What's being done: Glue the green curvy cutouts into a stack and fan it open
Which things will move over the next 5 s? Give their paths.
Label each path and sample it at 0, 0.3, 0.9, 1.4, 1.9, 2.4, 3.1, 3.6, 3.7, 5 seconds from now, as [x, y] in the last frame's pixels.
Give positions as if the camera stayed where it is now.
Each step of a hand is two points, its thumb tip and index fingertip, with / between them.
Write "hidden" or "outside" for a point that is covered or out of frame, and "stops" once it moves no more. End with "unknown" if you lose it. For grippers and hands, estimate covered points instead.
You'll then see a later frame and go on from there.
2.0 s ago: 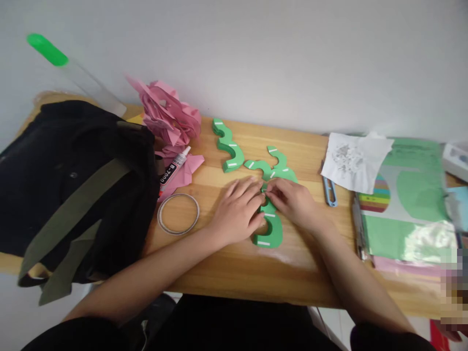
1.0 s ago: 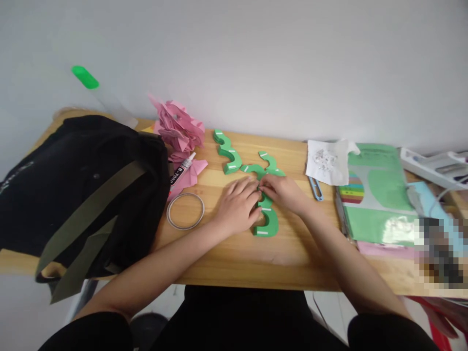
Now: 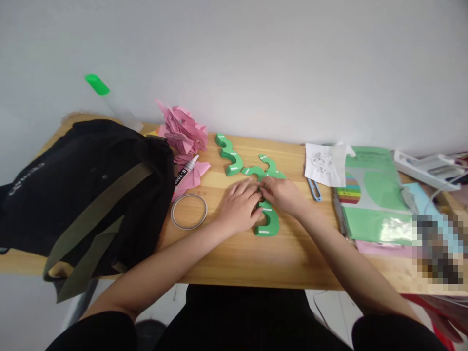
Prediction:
right hand: [262, 188]/[263, 189] [263, 188]/[263, 191] [338, 158]/[336, 157] [326, 174]/[316, 170] [269, 212]/[261, 210] [268, 212]/[265, 212] [267, 211]/[266, 212] [292, 199]/[292, 200] [308, 188]/[309, 189] [349, 154]/[345, 158]

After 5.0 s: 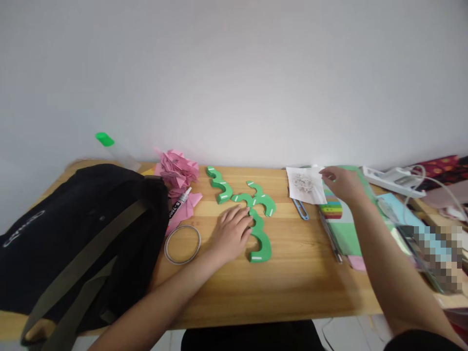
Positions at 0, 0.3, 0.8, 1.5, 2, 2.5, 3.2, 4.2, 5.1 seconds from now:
left hand: [250, 230]/[254, 221] [253, 236]/[255, 219] [248, 251]/[261, 225] [249, 251]/[261, 227] stops
right hand: [322, 176]/[319, 180] [282, 228]/[279, 228] [257, 263]/[252, 260] [256, 265]/[254, 263] [256, 262]/[256, 262] [254, 259]/[255, 261] [256, 258]/[255, 262] [254, 260]/[255, 264] [325, 189]/[323, 189]

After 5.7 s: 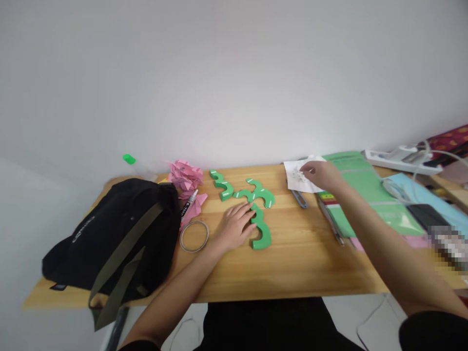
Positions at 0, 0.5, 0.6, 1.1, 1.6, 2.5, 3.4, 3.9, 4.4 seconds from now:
green curvy paper cutout: [248, 195] [256, 186] [265, 188] [267, 226] [273, 221] [261, 221] stops
left hand: [254, 225]/[256, 214] [246, 216]/[250, 211] [248, 213]/[251, 210] [275, 230]/[271, 225] [257, 254]/[256, 239] [258, 248]/[257, 242] stops
right hand: [302, 174]/[296, 175] [268, 196]/[270, 198] [272, 197]/[276, 199] [276, 234]/[276, 234] [277, 231]/[281, 232] [264, 228]/[268, 229] [257, 225]/[261, 229] stops

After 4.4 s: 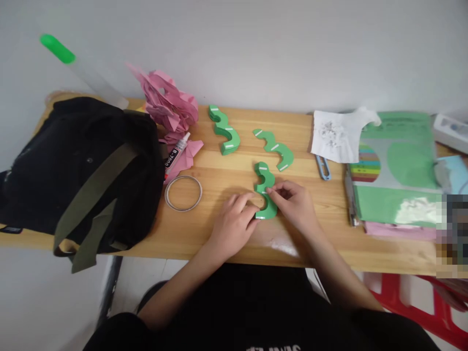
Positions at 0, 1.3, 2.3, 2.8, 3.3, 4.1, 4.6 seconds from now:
left hand: [257, 217]/[259, 214] [256, 218]/[256, 216] [257, 217]/[256, 216] [258, 216]/[256, 216] [257, 218]/[257, 215] [259, 180]/[261, 169] [262, 184]/[265, 171]
right hand: [267, 190]/[269, 194] [269, 190]/[270, 195] [263, 169]/[266, 176] [265, 171]/[268, 176] [265, 172]/[267, 176] [270, 180]/[266, 171] [250, 239]/[259, 194]

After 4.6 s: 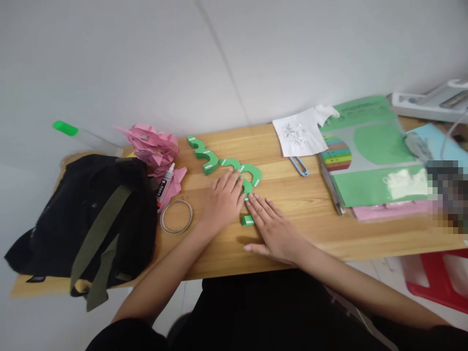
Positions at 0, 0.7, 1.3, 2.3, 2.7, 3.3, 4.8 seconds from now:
green curvy paper cutout: [242, 168] [242, 168] [263, 160] [273, 165] stops
left hand: [243, 194]/[245, 181] [256, 226]/[243, 202] [247, 229]/[245, 221] [235, 223]/[247, 198] [232, 223]/[250, 200] [234, 221]/[251, 201] [254, 217]/[252, 201]
right hand: [241, 249]/[244, 203] [263, 230]/[255, 210] [268, 167]/[271, 173] [263, 220]/[258, 208] [254, 193]/[253, 192] [253, 189]/[254, 190] [310, 119]/[306, 124]

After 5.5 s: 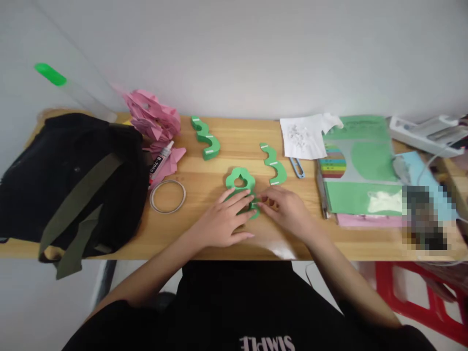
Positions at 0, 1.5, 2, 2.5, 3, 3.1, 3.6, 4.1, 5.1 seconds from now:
left hand: [254, 235]/[256, 214] [252, 230]/[254, 213] [253, 230]/[255, 213] [219, 195]/[224, 187] [223, 200]/[232, 191] [228, 200]/[237, 189] [243, 197]/[249, 183] [247, 196]/[250, 181] [244, 210]/[246, 201]
right hand: [261, 201]/[259, 202] [255, 202]/[252, 201] [276, 188]/[273, 190] [318, 129]/[315, 129] [330, 135]/[318, 130] [324, 144]/[314, 139] [282, 206]/[272, 197] [251, 240]/[246, 208] [256, 204]/[252, 206]

